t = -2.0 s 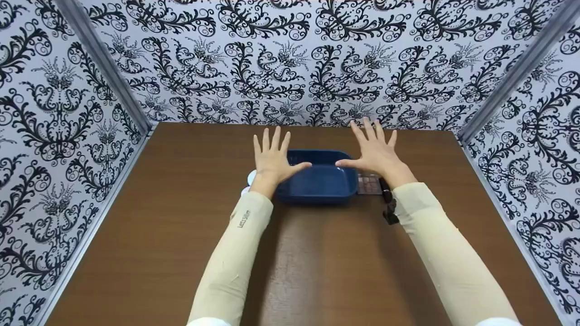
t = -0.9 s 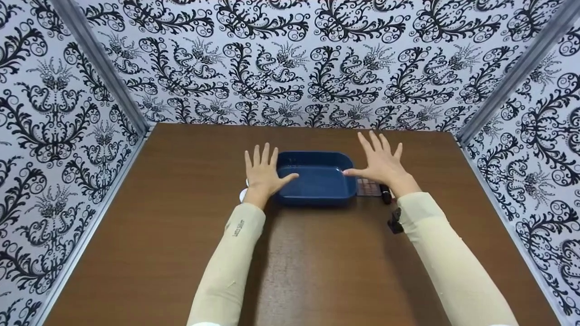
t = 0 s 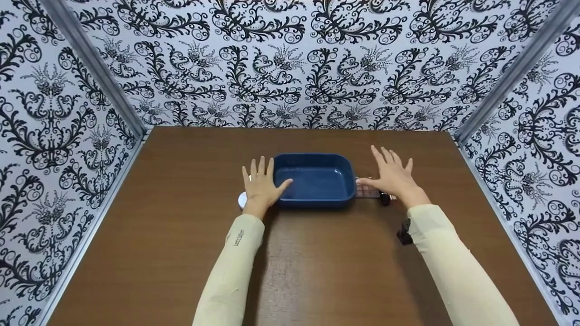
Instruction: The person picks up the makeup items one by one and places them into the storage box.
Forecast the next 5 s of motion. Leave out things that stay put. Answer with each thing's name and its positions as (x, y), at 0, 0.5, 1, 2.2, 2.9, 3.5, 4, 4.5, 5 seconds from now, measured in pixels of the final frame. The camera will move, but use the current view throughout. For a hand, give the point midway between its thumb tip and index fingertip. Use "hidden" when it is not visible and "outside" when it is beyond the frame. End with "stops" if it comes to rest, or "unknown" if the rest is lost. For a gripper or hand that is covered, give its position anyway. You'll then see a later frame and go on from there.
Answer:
eyeshadow palette: (367, 189) (367, 189) (367, 189) (366, 177) (371, 157) (357, 155) (344, 159) (332, 164) (325, 170)
right hand: (367, 165) (379, 179) (374, 186) (371, 179) (379, 162) (364, 159) (350, 163) (338, 167) (330, 173)

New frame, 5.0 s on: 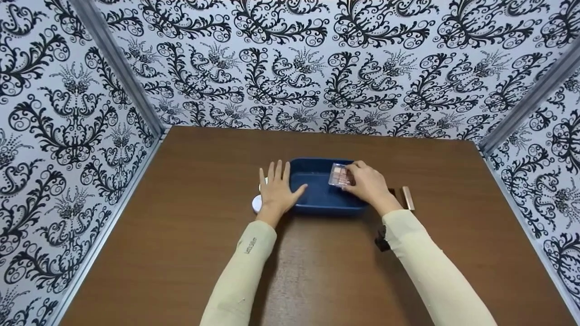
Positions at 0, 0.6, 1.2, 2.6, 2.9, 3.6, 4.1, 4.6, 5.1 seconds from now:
eyeshadow palette: (342, 177) (335, 187) (326, 186) (306, 186) stops
right hand: (346, 180) (339, 190) (331, 192) (308, 191) (312, 189) (321, 190) (331, 194) (341, 195) (359, 190)

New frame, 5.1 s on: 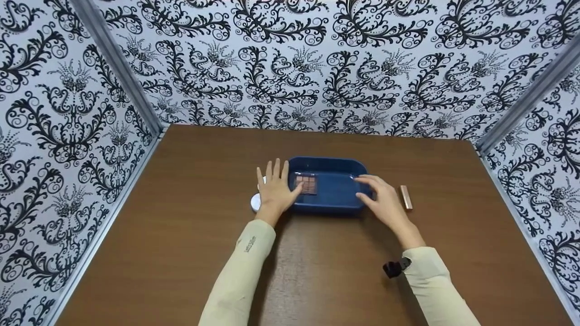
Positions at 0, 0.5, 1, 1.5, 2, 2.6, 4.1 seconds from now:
right hand: (358, 189) (384, 184) (401, 188) (412, 194) (415, 198) (410, 202) (407, 202)

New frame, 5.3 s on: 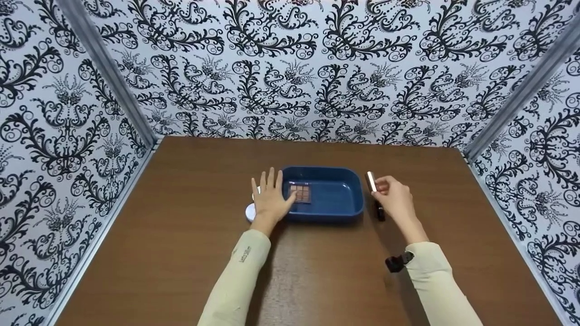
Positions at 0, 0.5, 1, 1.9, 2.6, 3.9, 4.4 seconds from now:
rose gold lipstick tube: (372, 183) (353, 185) (339, 190) (324, 202) (321, 197) (316, 191) (311, 190)
right hand: (377, 190) (358, 192) (343, 197) (328, 202) (326, 199) (321, 199) (316, 198)

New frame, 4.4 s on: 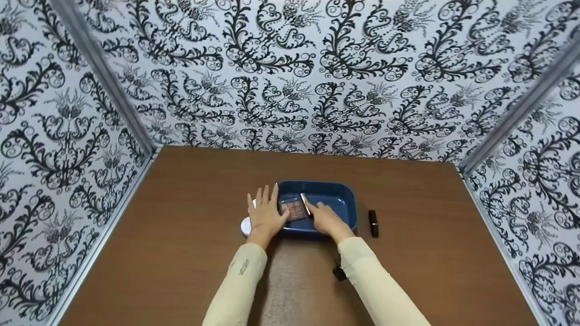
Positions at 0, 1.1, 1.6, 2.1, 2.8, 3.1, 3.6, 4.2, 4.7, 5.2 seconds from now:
black lipstick tube: (373, 224) hidden (373, 223) (370, 221) (376, 208) (371, 197) (354, 191) (332, 207) (321, 207) (312, 206)
right hand: (311, 213) (360, 197) (376, 224) (374, 229) (379, 214) (374, 198) (354, 190) (331, 207) (323, 208) (318, 211)

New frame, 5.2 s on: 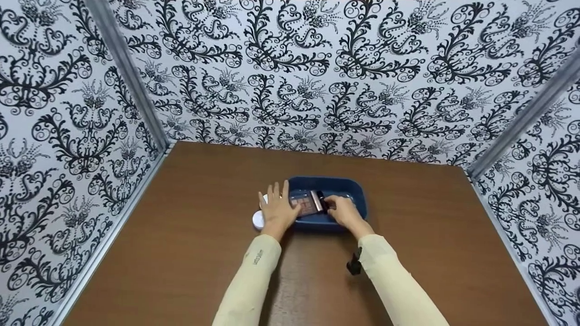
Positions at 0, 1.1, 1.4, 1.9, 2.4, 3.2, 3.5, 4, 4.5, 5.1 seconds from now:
small white round makeup puff: (260, 219) (260, 219) (260, 219) (260, 219) (262, 219) (265, 219) (265, 219) (265, 218) (264, 211) (287, 200)
right hand: (328, 208) (351, 208) (350, 215) (349, 219) unknown

